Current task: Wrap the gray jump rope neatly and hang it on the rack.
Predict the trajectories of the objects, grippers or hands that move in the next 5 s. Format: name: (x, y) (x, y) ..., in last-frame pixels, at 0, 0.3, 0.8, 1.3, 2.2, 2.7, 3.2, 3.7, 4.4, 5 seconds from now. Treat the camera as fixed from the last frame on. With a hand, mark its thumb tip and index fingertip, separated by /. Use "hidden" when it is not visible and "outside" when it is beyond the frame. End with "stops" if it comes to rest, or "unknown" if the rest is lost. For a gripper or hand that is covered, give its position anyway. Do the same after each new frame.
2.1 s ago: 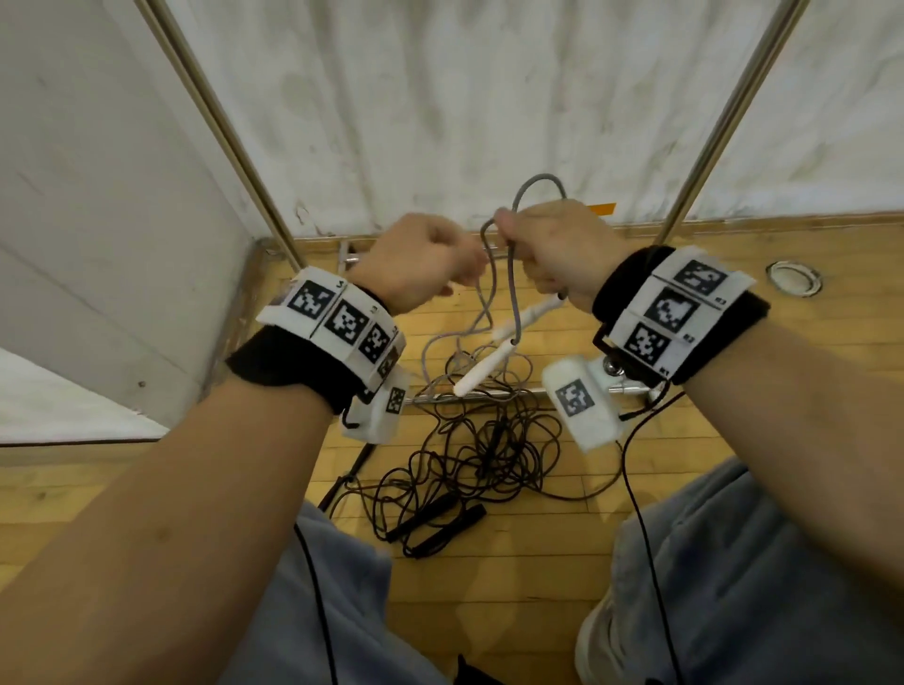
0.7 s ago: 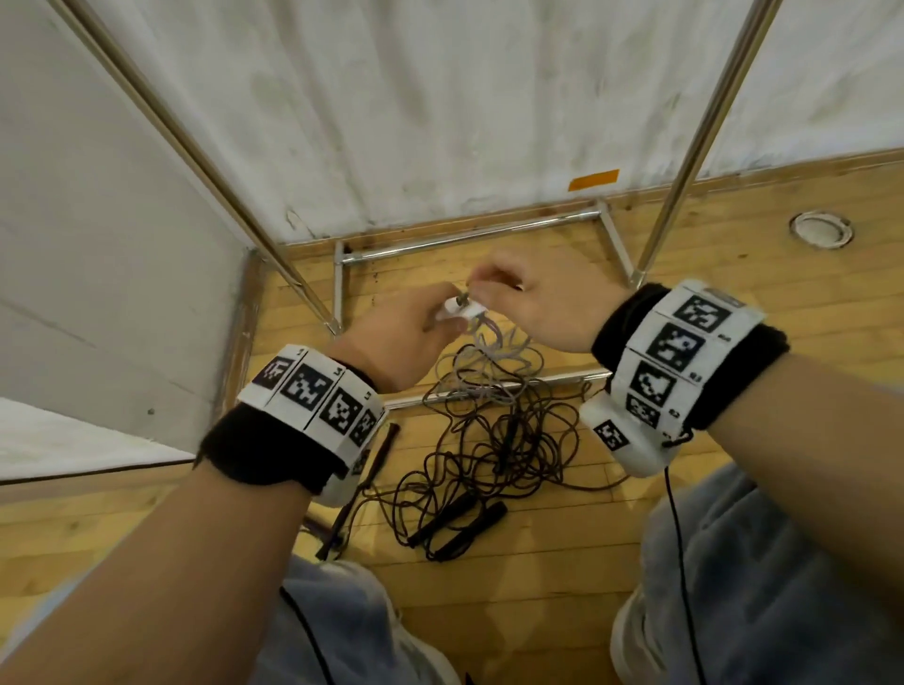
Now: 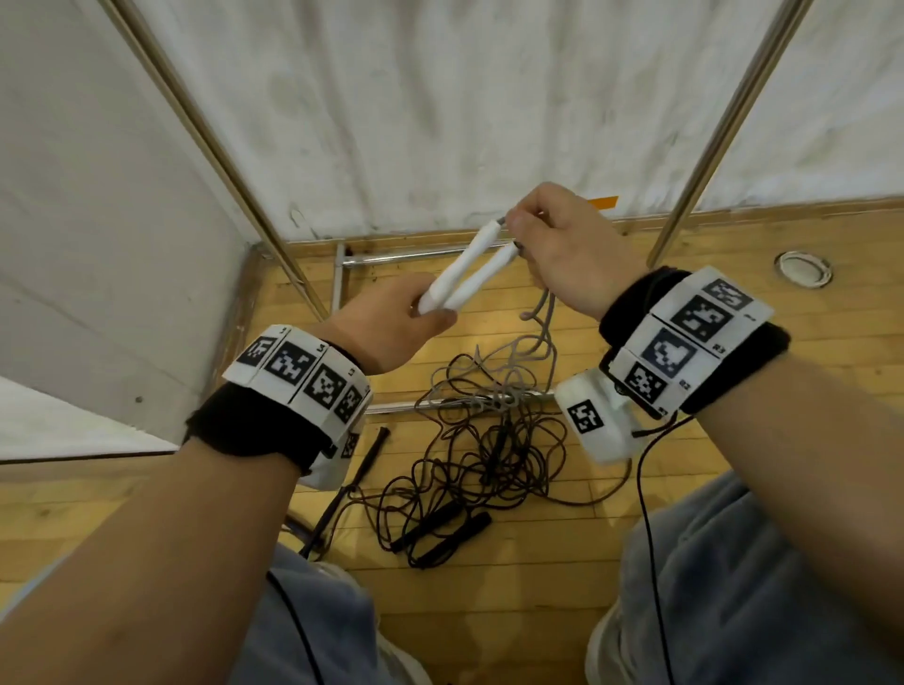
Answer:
gray jump rope with white handles: (470, 268) (470, 237) (450, 134) (404, 121) (311, 123) (366, 215) (481, 291) (408, 165) (453, 242) (470, 297)
left hand: (456, 307)/(447, 313) (454, 276)/(441, 253) (437, 178)/(446, 199) (424, 168)/(425, 178) (346, 168)/(347, 174) (372, 238)/(351, 248) (436, 329)/(456, 319) (409, 216)/(394, 205) (423, 280)/(408, 262) (430, 325)/(423, 308)
right hand: (508, 210)/(511, 230) (537, 152)/(542, 181) (562, 110)/(529, 161) (468, 200)/(465, 248) (428, 291)/(459, 319) (503, 228)/(522, 261) (508, 176)/(530, 213) (465, 239)/(462, 265) (417, 280)/(428, 325) (487, 204)/(503, 238)

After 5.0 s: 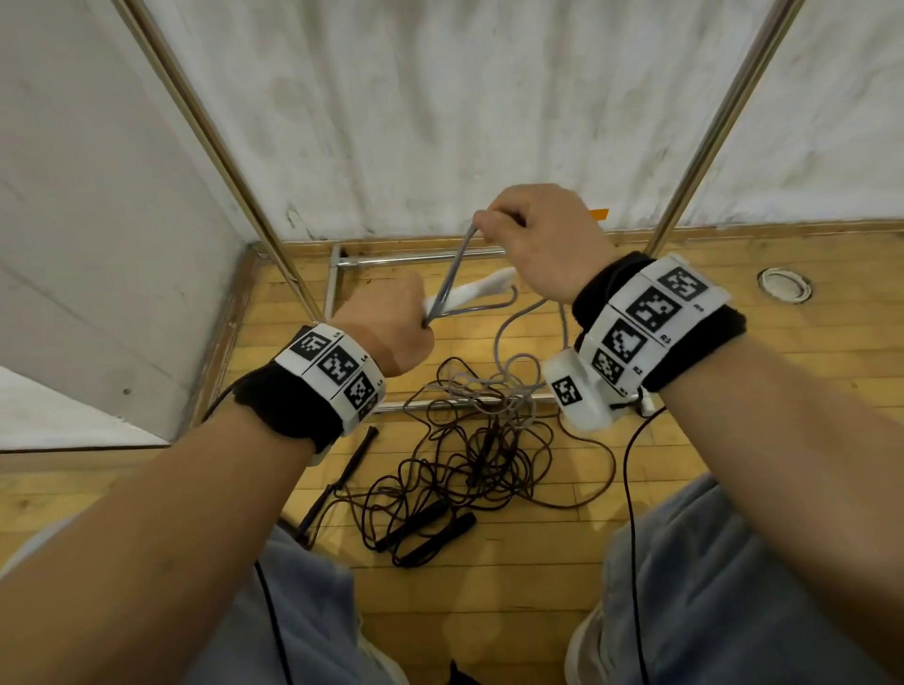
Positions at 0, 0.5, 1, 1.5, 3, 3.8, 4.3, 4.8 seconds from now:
gray jump rope with white handles: (459, 295) (468, 226) (411, 187) (389, 174) (484, 278) (442, 188) (407, 229) (454, 288)
left hand: (420, 322)/(414, 305) (453, 278)/(439, 254) (415, 230)/(389, 213) (397, 207)/(368, 211) (456, 309)/(447, 299) (439, 215)/(419, 214) (396, 253)/(380, 227) (452, 304)/(432, 280)
right hand: (477, 205)/(492, 239) (483, 233)/(491, 261) (433, 251)/(455, 310) (438, 277)/(450, 309) (500, 247)/(527, 268) (444, 270)/(434, 286) (447, 281)/(453, 311) (450, 235)/(482, 273)

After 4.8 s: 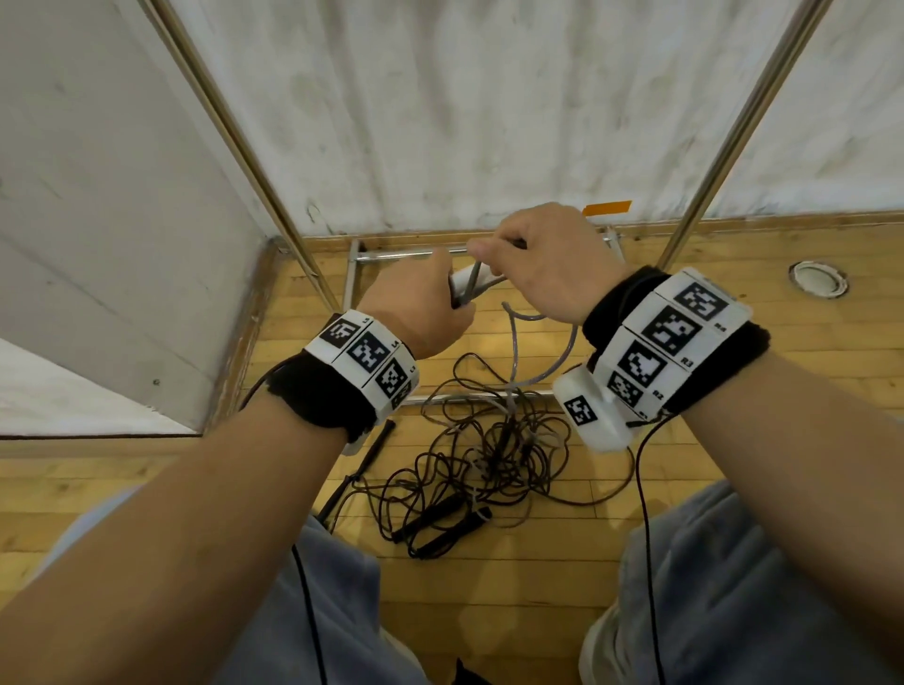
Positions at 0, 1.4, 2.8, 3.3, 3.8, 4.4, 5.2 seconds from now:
gray jump rope with white handles: (472, 282) (463, 161) (495, 297) (505, 283) (466, 200) (460, 178) (440, 249)
left hand: (469, 299)/(450, 275) (458, 194)/(433, 185) (495, 312)/(464, 308) (496, 309)/(487, 301) (452, 224)/(441, 218) (450, 193)/(433, 203) (438, 262)/(413, 249)
right hand: (468, 230)/(500, 268) (465, 251)/(463, 256) (502, 206)/(516, 232) (507, 226)/(559, 250) (458, 230)/(485, 298) (473, 263)/(460, 296) (485, 289)/(510, 311)

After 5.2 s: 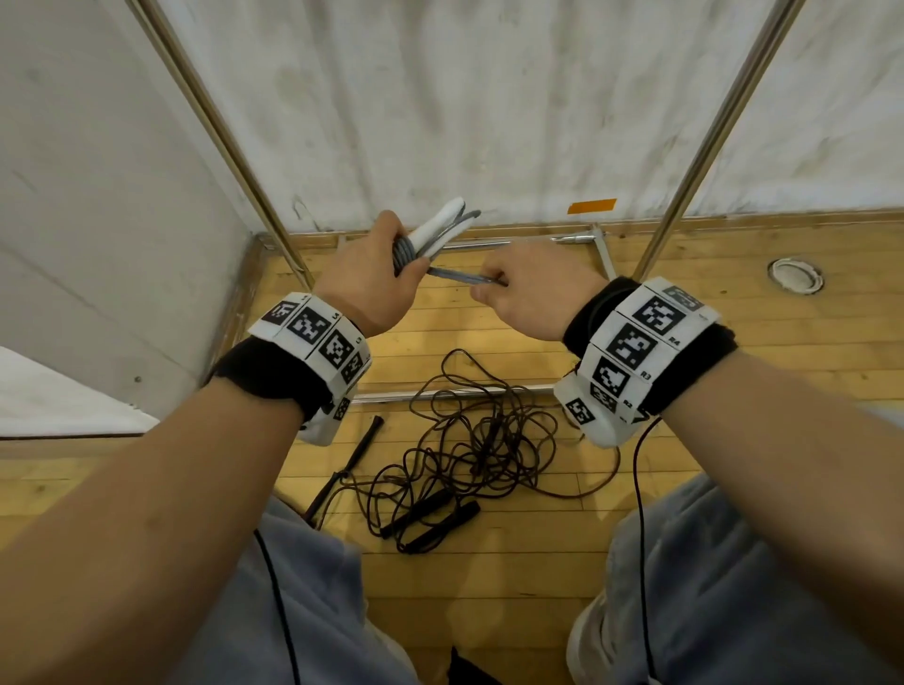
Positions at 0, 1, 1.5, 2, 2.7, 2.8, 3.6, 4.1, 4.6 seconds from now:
gray jump rope with white handles: (425, 240) (494, 297) (477, 193) (466, 165) (451, 250) (454, 270) (510, 258) (435, 171) (428, 197)
left hand: (423, 253)/(399, 241) (498, 312)/(484, 305) (477, 198)/(463, 202) (467, 170)/(458, 181) (450, 265)/(430, 244) (461, 289)/(448, 271) (523, 279)/(507, 272) (444, 168)/(427, 171) (443, 203)/(419, 205)
right hand: (471, 280)/(495, 302) (491, 244)/(521, 271) (488, 211)/(486, 260) (473, 218)/(471, 248) (471, 270)/(493, 286) (476, 266)/(491, 284) (495, 209)/(504, 237) (455, 218)/(456, 269) (467, 256)/(475, 270)

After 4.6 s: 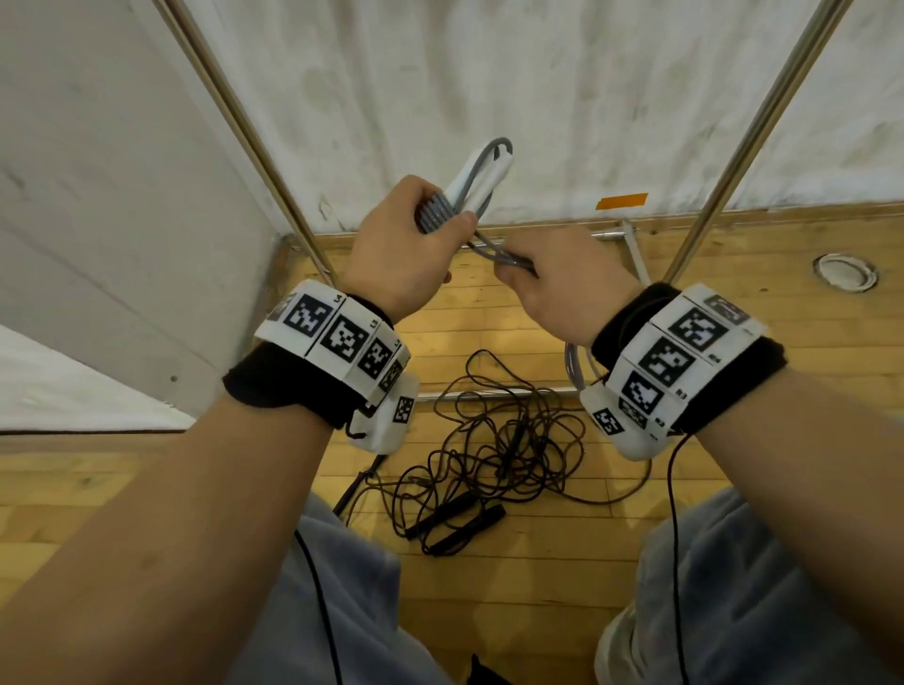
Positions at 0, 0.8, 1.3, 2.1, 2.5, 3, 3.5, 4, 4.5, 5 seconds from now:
gray jump rope with white handles: (456, 201) (501, 292) (540, 288) (482, 160) (441, 186) (475, 266) (510, 284) (489, 214) (466, 191) (410, 218)
left hand: (472, 207)/(448, 210) (510, 312)/(507, 283) (559, 310)/(531, 303) (497, 173)/(477, 162) (455, 197)/(434, 166) (482, 284)/(473, 269) (530, 299)/(511, 287) (500, 217)/(483, 236) (480, 184)/(466, 173) (421, 212)/(393, 237)
right hand: (497, 260)/(504, 275) (505, 250)/(525, 278) (526, 228)/(550, 250) (486, 228)/(487, 260) (488, 247)/(487, 277) (492, 269)/(505, 291) (504, 236)/(519, 259) (516, 219)/(506, 246) (478, 275)/(462, 283) (523, 222)/(508, 216)

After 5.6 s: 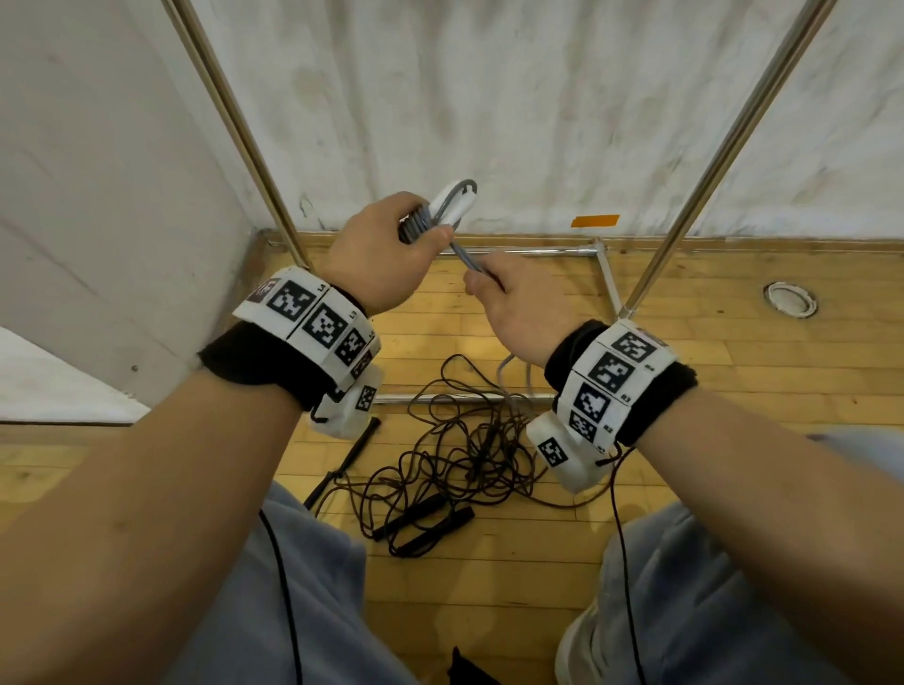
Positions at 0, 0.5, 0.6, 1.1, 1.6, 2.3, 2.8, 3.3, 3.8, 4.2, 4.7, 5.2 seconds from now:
gray jump rope with white handles: (434, 216) (461, 296) (477, 295) (498, 283) (478, 230) (436, 232) (468, 302) (489, 279) (459, 301) (481, 315) (453, 224) (456, 241)
left hand: (450, 218)/(438, 222) (473, 314)/(467, 287) (493, 319)/(494, 288) (515, 296)/(499, 289) (507, 237)/(478, 243) (457, 243)/(425, 227) (483, 314)/(474, 298) (513, 286)/(507, 272) (470, 306)/(446, 306) (497, 329)/(475, 326) (479, 222)/(465, 223) (474, 239)/(452, 223)
right hand: (469, 266)/(468, 285) (480, 267)/(492, 290) (488, 251)/(495, 273) (493, 221)/(517, 267) (506, 230)/(487, 250) (468, 271)/(491, 299) (481, 281)/(488, 297) (494, 234)/(497, 250) (488, 297)/(480, 295) (493, 269)/(505, 303) (495, 231)/(481, 257) (487, 274)/(501, 296)

